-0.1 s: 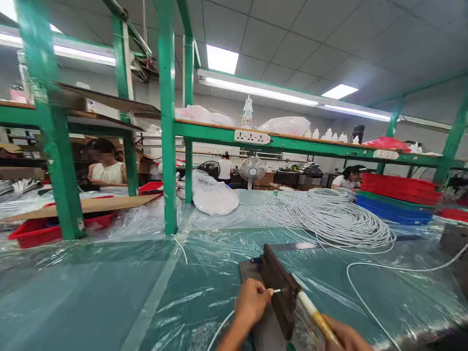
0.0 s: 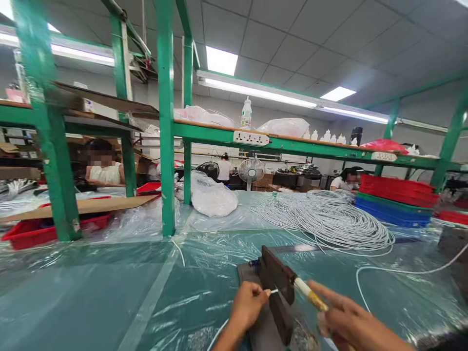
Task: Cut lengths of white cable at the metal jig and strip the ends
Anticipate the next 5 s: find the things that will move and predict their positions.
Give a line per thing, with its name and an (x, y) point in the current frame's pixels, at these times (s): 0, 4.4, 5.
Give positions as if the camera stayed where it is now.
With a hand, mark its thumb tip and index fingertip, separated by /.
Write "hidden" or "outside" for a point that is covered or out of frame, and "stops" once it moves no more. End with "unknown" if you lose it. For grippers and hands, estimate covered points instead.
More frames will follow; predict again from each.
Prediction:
metal cutter lever with wrapped handle: (300, 285) (259, 214) (261, 214)
right hand: (321, 320)/(303, 286) (253, 228)/(246, 228) (264, 187)/(257, 195)

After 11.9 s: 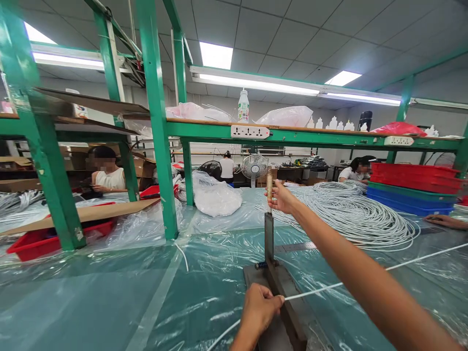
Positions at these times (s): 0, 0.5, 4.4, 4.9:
metal cutter lever with wrapped handle: (269, 211) (314, 293) (263, 212) (263, 212)
white cable: (286, 298) (285, 298) hidden (232, 307)
right hand: (277, 180)/(266, 189) (328, 313)/(319, 292) (201, 303)/(172, 310) unknown

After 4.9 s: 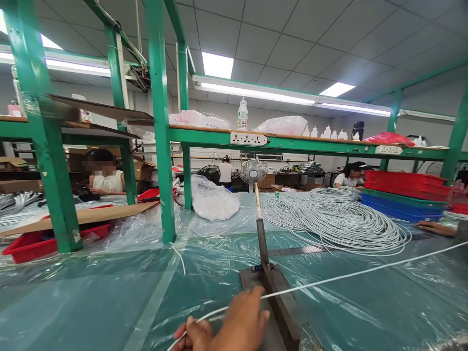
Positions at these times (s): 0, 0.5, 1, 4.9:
white cable: (228, 308) (277, 297) (278, 300) (263, 292)
left hand: (262, 310)/(262, 291) (272, 290)/(272, 312) (273, 296)/(266, 310) unknown

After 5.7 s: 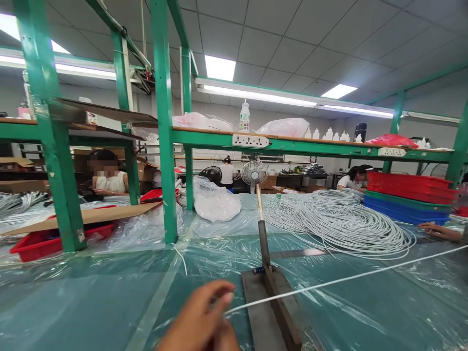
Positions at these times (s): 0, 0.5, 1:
white cable: (233, 311) (278, 303) (281, 302)
left hand: (227, 300)/(227, 292) (274, 297)/(276, 316) (278, 300)/(271, 314)
right hand: (204, 291)/(191, 324) (249, 278)/(263, 291) (261, 195)/(256, 204)

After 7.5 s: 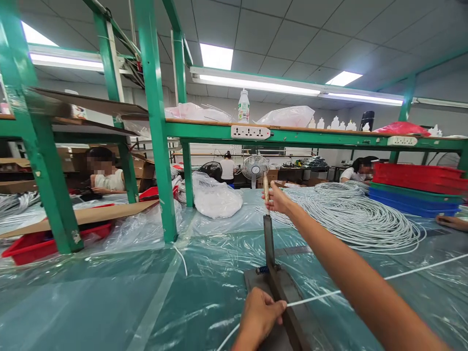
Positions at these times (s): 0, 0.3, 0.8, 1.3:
metal cutter lever with wrapped handle: (267, 213) (298, 244) (321, 311) hidden
white cable: (288, 305) (289, 305) (289, 305) (275, 298)
left hand: (283, 301)/(281, 322) (284, 301)/(283, 322) (283, 301)/(281, 320) (280, 292)/(276, 316)
right hand: (273, 181)/(262, 193) (305, 227)/(300, 226) outside/(329, 342) unknown

